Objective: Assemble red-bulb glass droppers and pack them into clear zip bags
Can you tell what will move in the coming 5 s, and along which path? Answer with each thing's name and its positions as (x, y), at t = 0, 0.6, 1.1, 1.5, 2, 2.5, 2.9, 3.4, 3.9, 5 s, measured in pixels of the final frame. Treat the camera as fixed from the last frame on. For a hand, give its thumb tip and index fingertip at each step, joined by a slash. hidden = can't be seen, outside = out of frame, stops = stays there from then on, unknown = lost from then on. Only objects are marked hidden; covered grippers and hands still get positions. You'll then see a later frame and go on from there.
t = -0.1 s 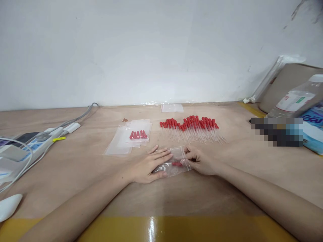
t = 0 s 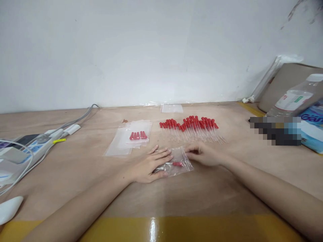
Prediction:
clear zip bag: (173, 162) (171, 159) (173, 160) (172, 157) (172, 156) (173, 156) (171, 160) (172, 161) (175, 157) (172, 155)
red-bulb glass dropper: hidden (187, 121) (199, 143) (193, 148) (183, 152) (173, 155) hidden hidden hidden hidden
red-bulb glass dropper: hidden hidden hidden hidden hidden hidden hidden (178, 127) (199, 138) (175, 154)
left hand: (167, 176)/(175, 157) (166, 164)/(168, 160) (166, 164)/(168, 159) (166, 162)/(170, 154) (167, 165)/(171, 151) (166, 161)/(164, 154) (165, 161)/(159, 159) (162, 166)/(167, 157) (160, 162)/(163, 156) (163, 164)/(165, 154)
right hand: (184, 155)/(184, 159) (183, 117)/(183, 117) (207, 131)/(208, 132) (202, 140)/(202, 139) (189, 153)/(189, 150) (190, 144)/(187, 145) (176, 124)/(175, 122) (180, 118)/(179, 115) (202, 129)/(207, 128) (186, 147)/(184, 150)

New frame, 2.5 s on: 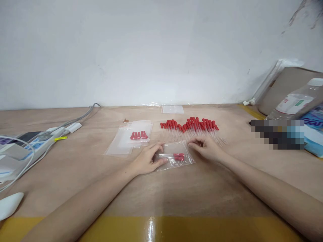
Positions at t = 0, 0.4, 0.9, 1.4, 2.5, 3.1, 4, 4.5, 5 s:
red-bulb glass dropper: hidden hidden (179, 128) (200, 139) (176, 154) hidden hidden hidden hidden
red-bulb glass dropper: hidden hidden hidden hidden hidden (174, 128) (184, 147) (181, 151) (174, 151)
left hand: (167, 161)/(165, 154) (165, 161)/(160, 159) (163, 166)/(167, 157) (160, 161)/(164, 156) (163, 164)/(165, 154) (163, 163)/(167, 153) (163, 162)/(168, 149) stops
right hand: (190, 145)/(187, 146) (176, 124)/(176, 123) (181, 119)/(180, 116) (203, 131)/(207, 129) (187, 148)/(184, 150) (170, 120)/(172, 123) (191, 147)/(193, 146) (189, 152)/(191, 150) (191, 145)/(187, 145)

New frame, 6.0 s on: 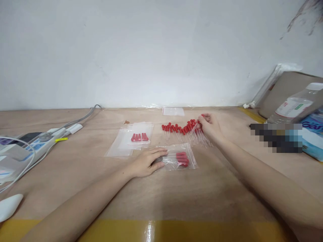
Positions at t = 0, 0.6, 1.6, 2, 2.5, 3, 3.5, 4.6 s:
clear zip bag: hidden (176, 157) (176, 157) (176, 156) (170, 151) (140, 136) (141, 133) (141, 133)
clear zip bag: hidden hidden hidden (122, 145) (122, 145) (122, 145) (126, 143) (169, 166)
red-bulb glass dropper: (196, 125) (186, 147) (175, 151) hidden hidden hidden hidden hidden
right hand: (198, 116)/(201, 116) (194, 144)/(197, 143) (188, 147)/(188, 152) (184, 154)/(188, 156) (180, 153)/(175, 150) (189, 153)/(187, 155) (188, 152)/(186, 155) (184, 133)/(186, 135)

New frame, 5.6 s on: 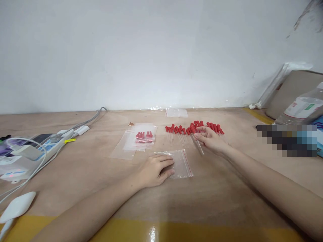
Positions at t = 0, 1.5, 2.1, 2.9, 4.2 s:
clear zip bag: (174, 165) (174, 161) (177, 159) (178, 157) (180, 156)
red-bulb glass dropper: (197, 140) (182, 160) (176, 160) (176, 160) (179, 163)
left hand: (174, 171)/(177, 163) (172, 168)/(175, 151) (171, 166)/(175, 151) (171, 168)/(176, 157) (171, 168)/(177, 158)
right hand: (194, 133)/(195, 130) (189, 164)/(188, 162) (184, 162)/(181, 166) (186, 152)/(189, 153) (185, 138)/(183, 133)

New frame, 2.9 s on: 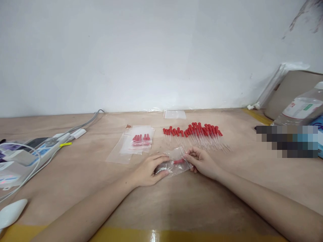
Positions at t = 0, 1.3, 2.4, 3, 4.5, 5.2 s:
red-bulb glass dropper: hidden hidden (193, 151) (178, 164) hidden hidden
red-bulb glass dropper: hidden hidden hidden hidden (194, 135) (191, 149)
left hand: (168, 172)/(173, 160) (168, 172)/(174, 161) (168, 173)/(168, 171) (170, 174)/(173, 157) (169, 175)/(176, 162) (170, 174)/(174, 154)
right hand: (183, 155)/(186, 156) (183, 140)/(181, 135) (194, 147)/(198, 147) (186, 165)/(182, 161) (192, 134)/(190, 135) (194, 146)/(198, 143)

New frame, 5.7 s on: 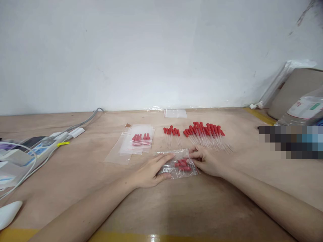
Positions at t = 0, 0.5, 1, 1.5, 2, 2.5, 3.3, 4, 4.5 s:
red-bulb glass dropper: hidden hidden (181, 134) (198, 144) (181, 161) (175, 159) hidden hidden hidden
red-bulb glass dropper: hidden hidden hidden hidden hidden hidden (207, 139) (202, 148) (203, 150)
left hand: (171, 176)/(176, 155) (171, 178)/(179, 161) (171, 178)/(178, 160) (170, 177)/(176, 155) (170, 178)/(176, 154) (171, 177)/(179, 162) unknown
right hand: (188, 161)/(185, 163) (181, 134)/(182, 136) (180, 131)/(181, 124) (200, 140)/(204, 135) (190, 157)/(189, 156) (193, 143)/(191, 143) (207, 135)/(208, 136) (203, 146)/(208, 142) (204, 148)/(208, 145)

